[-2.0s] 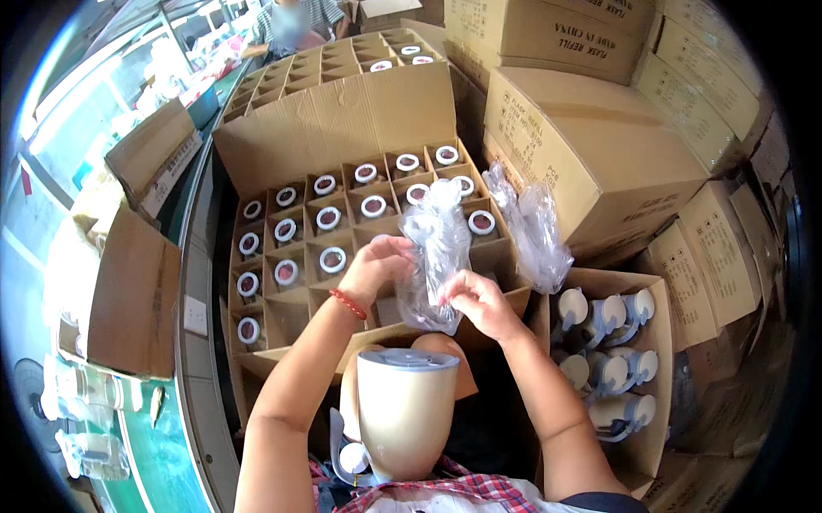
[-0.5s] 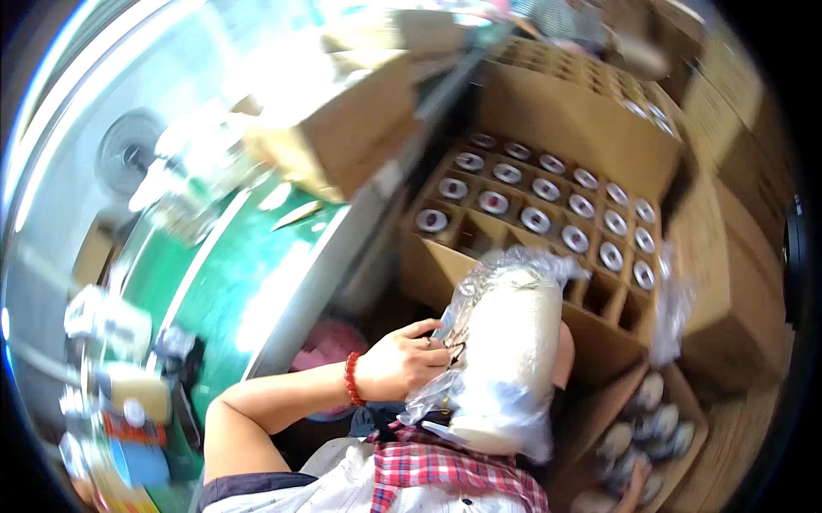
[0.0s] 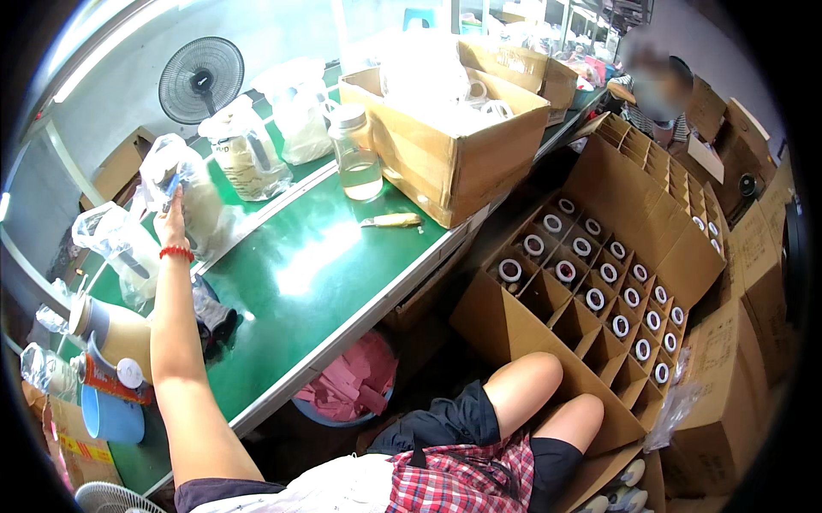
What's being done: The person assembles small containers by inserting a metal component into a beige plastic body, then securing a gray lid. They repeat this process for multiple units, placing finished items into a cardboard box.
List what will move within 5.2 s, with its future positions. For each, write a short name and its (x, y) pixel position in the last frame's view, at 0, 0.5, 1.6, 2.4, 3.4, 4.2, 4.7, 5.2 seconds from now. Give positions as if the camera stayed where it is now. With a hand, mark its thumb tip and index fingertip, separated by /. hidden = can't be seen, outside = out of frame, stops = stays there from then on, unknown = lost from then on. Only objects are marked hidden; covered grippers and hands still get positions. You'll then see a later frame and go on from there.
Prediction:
beige plastic flask jug: (187, 199) (174, 198) (261, 180) stops
clear plastic bag: (182, 190) (172, 191) (259, 176) stops
beige plastic flask jug: hidden (663, 426) (566, 415) stops
gray round screw lid: hidden hidden (609, 377) (612, 365) (641, 313) (584, 289) (591, 286) (599, 274)
silver flask liner with white ring: (660, 373) (660, 373) (660, 373) (660, 373) (660, 373) (661, 375) (675, 366) (637, 329)
left hand: (179, 188)/(179, 192) (212, 174)/(193, 192) (603, 341)/(608, 341) (607, 350)/(611, 335) (631, 330)/(625, 323) (575, 293)/(583, 302) (601, 305)/(615, 319) (612, 292)/(631, 308)
right hand: (650, 512)/(677, 502) (624, 489)/(671, 472) (644, 371)/(624, 352) (643, 349)/(622, 336) (630, 346)/(670, 315) (652, 382)/(661, 377) (675, 372)/(679, 369) (633, 372)/(635, 360)

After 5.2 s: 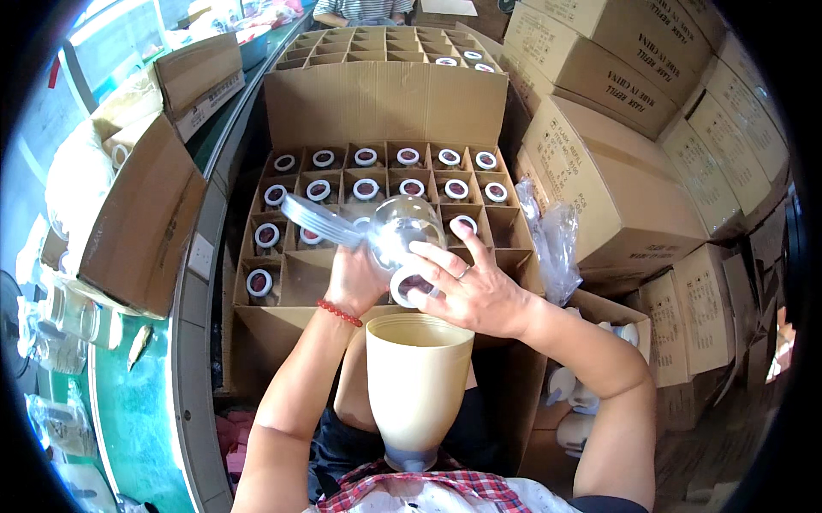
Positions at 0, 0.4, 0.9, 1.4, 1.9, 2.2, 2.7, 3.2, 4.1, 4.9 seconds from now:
gray round screw lid: (324, 221) (314, 232) (301, 268) (282, 295) (341, 264) (407, 311) (415, 322) (401, 327) (414, 338) (417, 343)
silver flask liner with white ring: (408, 241) (404, 272) (403, 316) (405, 345) (412, 344) (412, 344) hidden hidden hidden hidden
left hand: (353, 224)/(393, 216) (346, 241)/(383, 235) (330, 289)/(363, 277) (270, 322)/(279, 306) (313, 301)/(309, 269) (359, 311)/(382, 304) (372, 333)/(386, 333) (348, 327)/(371, 334) (422, 366)/(421, 357) (388, 357)/(401, 357)
right hand: (437, 299)/(426, 288) (433, 224)/(427, 219) (431, 327)/(401, 293) (403, 360)/(411, 329) (415, 241)/(392, 239) (457, 304)/(434, 309) (468, 334)/(453, 334) (433, 351)/(434, 343) (473, 311)/(432, 334) (448, 305)/(410, 319)

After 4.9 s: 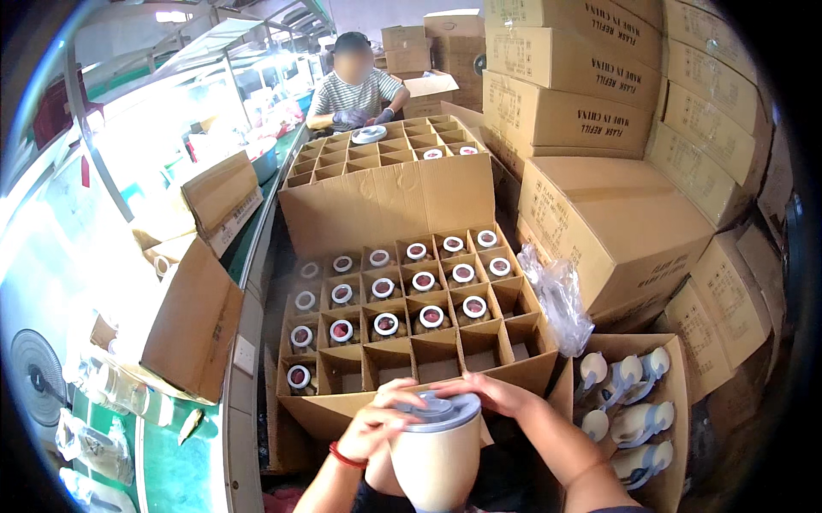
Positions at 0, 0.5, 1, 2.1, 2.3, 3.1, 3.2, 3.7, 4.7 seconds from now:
left hand: (408, 423)/(421, 422) (455, 424)/(459, 416) (471, 419)/(471, 407) (388, 419)/(409, 427) (434, 428)/(442, 416) (462, 430)/(465, 415) (453, 438)/(460, 428) (439, 431)/(445, 418) (454, 429)/(454, 419)
right hand: (460, 376)/(432, 392) (437, 363)/(408, 392) (429, 358)/(400, 389) (469, 391)/(450, 392) (446, 362)/(418, 386) (425, 375)/(392, 396) (435, 377)/(401, 394) (440, 366)/(412, 380) (422, 378)/(386, 392)

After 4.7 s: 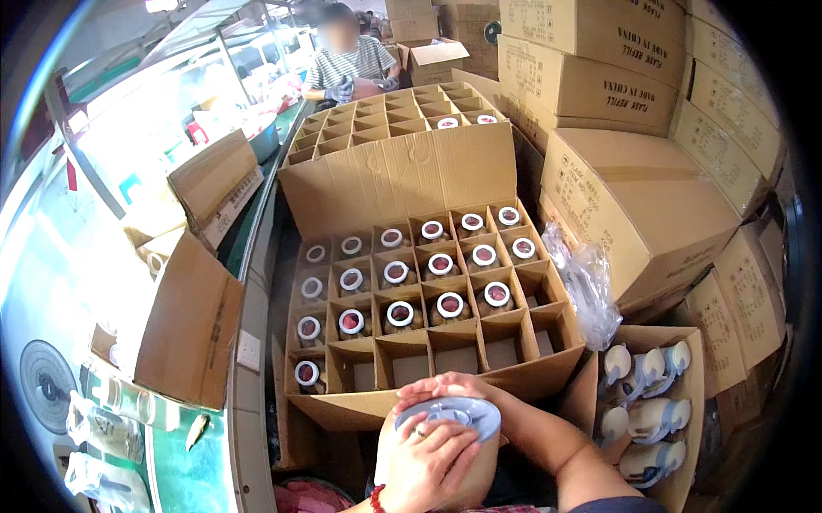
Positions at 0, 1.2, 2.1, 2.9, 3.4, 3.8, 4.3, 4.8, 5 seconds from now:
beige plastic flask jug: (441, 467) (443, 474) (454, 484) (451, 508) (485, 510) (480, 512) (503, 506) (419, 461) (444, 468)
gray round screw lid: (448, 419) (440, 429) (453, 440) (448, 479) (500, 484) (492, 492) (530, 483) (397, 398) (440, 418)
clear plastic bag: hidden hidden hidden hidden hidden hidden hidden (591, 294) (575, 282)
left hand: (476, 448)/(476, 436) (409, 462)/(427, 456) (463, 482)/(471, 468) (394, 500)/(391, 512) (448, 503)/outside (451, 508)/outside outside (357, 409)/(371, 429) (397, 405)/(404, 427)
right hand: (439, 384)/(399, 398) (445, 388)/(425, 399) (457, 389)/(418, 407) (460, 491)/(434, 498) (481, 497)/(500, 480) outside/(511, 498) outside/(560, 507) (604, 316)/(605, 315) (596, 285)/(603, 287)

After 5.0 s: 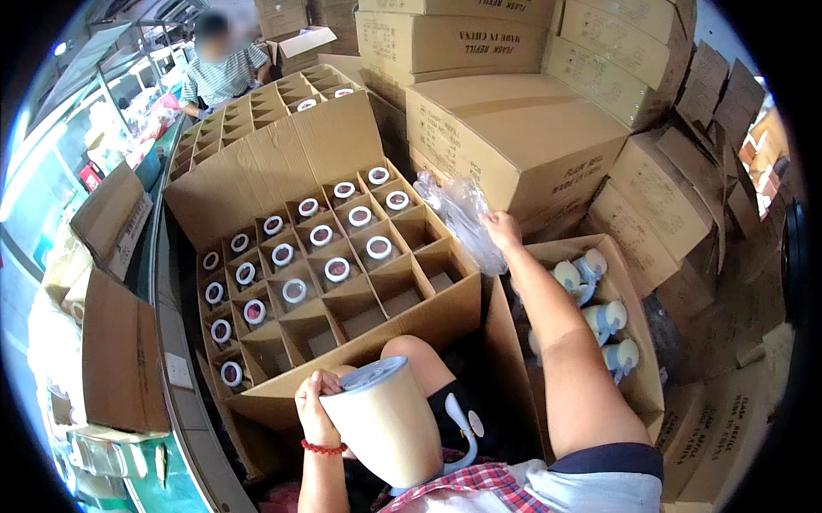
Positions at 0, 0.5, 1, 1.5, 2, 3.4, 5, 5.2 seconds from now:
beige plastic flask jug: (388, 426) (394, 419) (394, 419) (382, 418) (336, 450) hidden hidden hidden
clear plastic bag: (465, 218) (391, 256) (367, 350) (389, 398) (318, 461) hidden hidden hidden
beige plastic flask jug: (619, 358) (619, 358) (619, 358) (619, 358) (619, 358) (370, 435) (382, 417) (382, 417)
gray round screw lid: hidden hidden hidden hidden hidden (338, 387) (303, 307) (295, 310)
left hand: (314, 371)/(329, 391) (380, 283)/(378, 268) (335, 415)/(330, 407) (412, 477)/(436, 456) (352, 499)/(340, 467) (216, 441)/(195, 418) (293, 316)/(282, 305) (290, 321)/(277, 309)
right hand: (487, 216)/(496, 217) (412, 263)/(410, 265) (446, 366)/(446, 364) (498, 488)/(489, 485) (602, 325)/(609, 313) (440, 447)/(418, 442) (321, 331)/(295, 276) (322, 329)/(292, 291)

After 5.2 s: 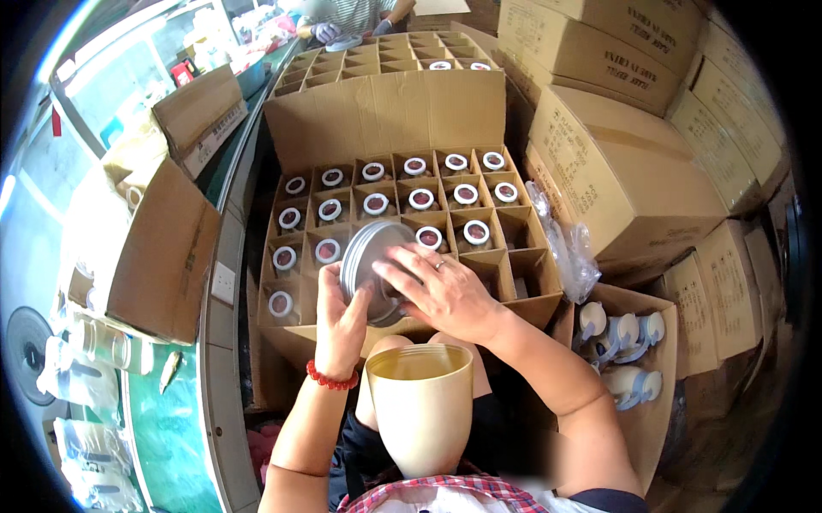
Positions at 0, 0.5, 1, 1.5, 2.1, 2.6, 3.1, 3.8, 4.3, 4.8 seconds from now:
gray round screw lid: (379, 272) (364, 280) (322, 284) (332, 243) (325, 261) (310, 296) (287, 303) (410, 336) (414, 346) (422, 351)
silver flask liner with white ring: (475, 233) (475, 233) (473, 236) (442, 206) (412, 289) (405, 332) (407, 365) hidden hidden hidden
left hand: (369, 281)/(358, 264) (324, 286)/(335, 280) (354, 299)/(377, 306) (366, 245)/(390, 239) (362, 261)/(399, 254) (342, 303)/(368, 289) (297, 323)/(306, 308) (353, 334)/(381, 338) (357, 350)/(382, 353) (383, 359)/(392, 359)
right hand: (399, 300)/(385, 253) (440, 247)/(448, 227) (473, 252)/(477, 243) (459, 236)/(466, 225) (432, 234)/(428, 231) (416, 331)/(403, 312) (391, 367)/(418, 343) (459, 347)/(441, 343) (458, 351)/(442, 352) (468, 316)/(451, 349)

